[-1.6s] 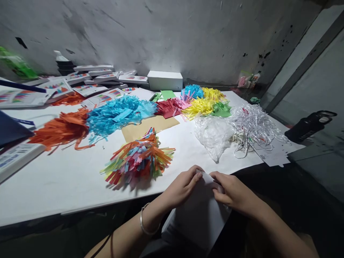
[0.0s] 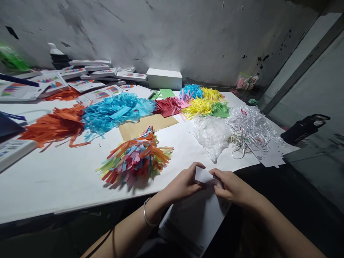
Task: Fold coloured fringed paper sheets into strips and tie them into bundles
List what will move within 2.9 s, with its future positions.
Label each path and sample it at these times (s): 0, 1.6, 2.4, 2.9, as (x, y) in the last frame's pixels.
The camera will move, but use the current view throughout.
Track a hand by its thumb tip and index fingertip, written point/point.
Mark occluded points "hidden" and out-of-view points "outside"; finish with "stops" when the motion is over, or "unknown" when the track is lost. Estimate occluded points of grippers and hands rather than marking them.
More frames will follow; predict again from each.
flat white printed packaging box: (196, 214) (197, 219) (190, 210) (85, 238)
left hand: (203, 187)/(205, 170) (205, 180)/(202, 181) (176, 188)/(188, 194) (39, 189)/(71, 186)
right hand: (216, 188)/(209, 182) (211, 189)/(219, 195) unknown

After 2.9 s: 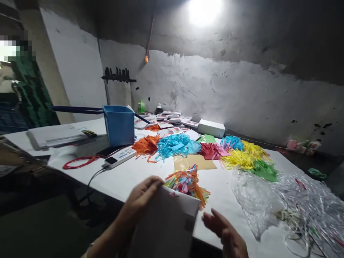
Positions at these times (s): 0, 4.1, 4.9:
flat white printed packaging box: (164, 229) (175, 227) (172, 227)
glossy brown sticker sheet: (193, 163) (215, 210) (218, 210)
left hand: (162, 183)/(163, 188) (206, 255)/(217, 244) (211, 252)/(219, 244)

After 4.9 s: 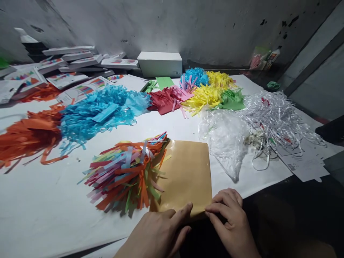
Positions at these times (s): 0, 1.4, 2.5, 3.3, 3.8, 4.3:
flat white printed packaging box: (112, 251) (144, 248) outside outside outside outside
glossy brown sticker sheet: (183, 177) (182, 163) (175, 168) stops
left hand: (182, 227)/(191, 207) (183, 182)/(183, 165) (146, 221)/(154, 223) (101, 231)/(120, 226) unknown
right hand: (210, 206)/(207, 213) (249, 254)/(250, 225) (163, 235)/(157, 243) (204, 231)/(202, 193) unknown

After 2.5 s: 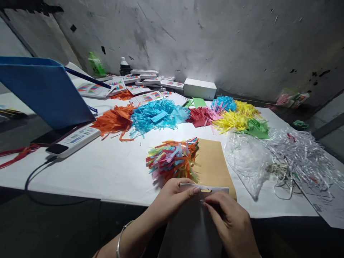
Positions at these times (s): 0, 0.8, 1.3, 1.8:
flat white printed packaging box: (192, 228) (194, 220) (136, 191) (86, 165)
left hand: (202, 188)/(200, 195) (186, 180)/(184, 186) unknown
right hand: (209, 203)/(205, 206) (237, 211)/(233, 189) unknown

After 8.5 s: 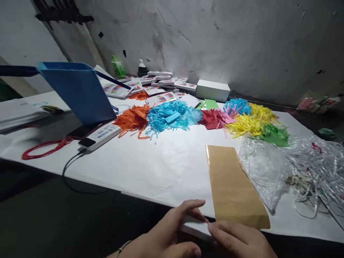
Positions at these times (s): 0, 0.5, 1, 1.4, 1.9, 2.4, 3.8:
flat white printed packaging box: (195, 235) (193, 238) (183, 231) (194, 233) (217, 247) (178, 209) (206, 224)
glossy brown sticker sheet: (234, 186) (234, 186) (234, 186) (234, 186) (234, 186) (232, 185) (228, 193)
left hand: (199, 252)/(202, 205) (206, 256)/(199, 195) (219, 250)/outside (228, 253)/(240, 255) unknown

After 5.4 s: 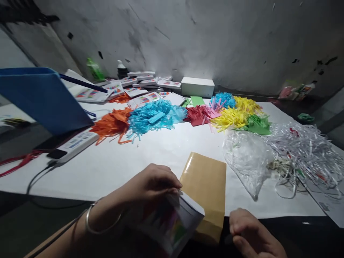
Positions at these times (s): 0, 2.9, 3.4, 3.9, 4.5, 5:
flat white printed packaging box: (164, 222) (116, 102) (116, 102) hidden hidden hidden
glossy brown sticker sheet: (205, 192) (195, 153) (196, 135) (208, 134) hidden hidden
green fringed paper sheet: (257, 124) (257, 124) (257, 124) (257, 124) (258, 116) (253, 118)
left hand: (177, 193)/(182, 190) (187, 157)/(192, 145) (209, 141)/(216, 139) (229, 129)/(231, 130) (254, 119)/(255, 117) (259, 110)/(256, 113)

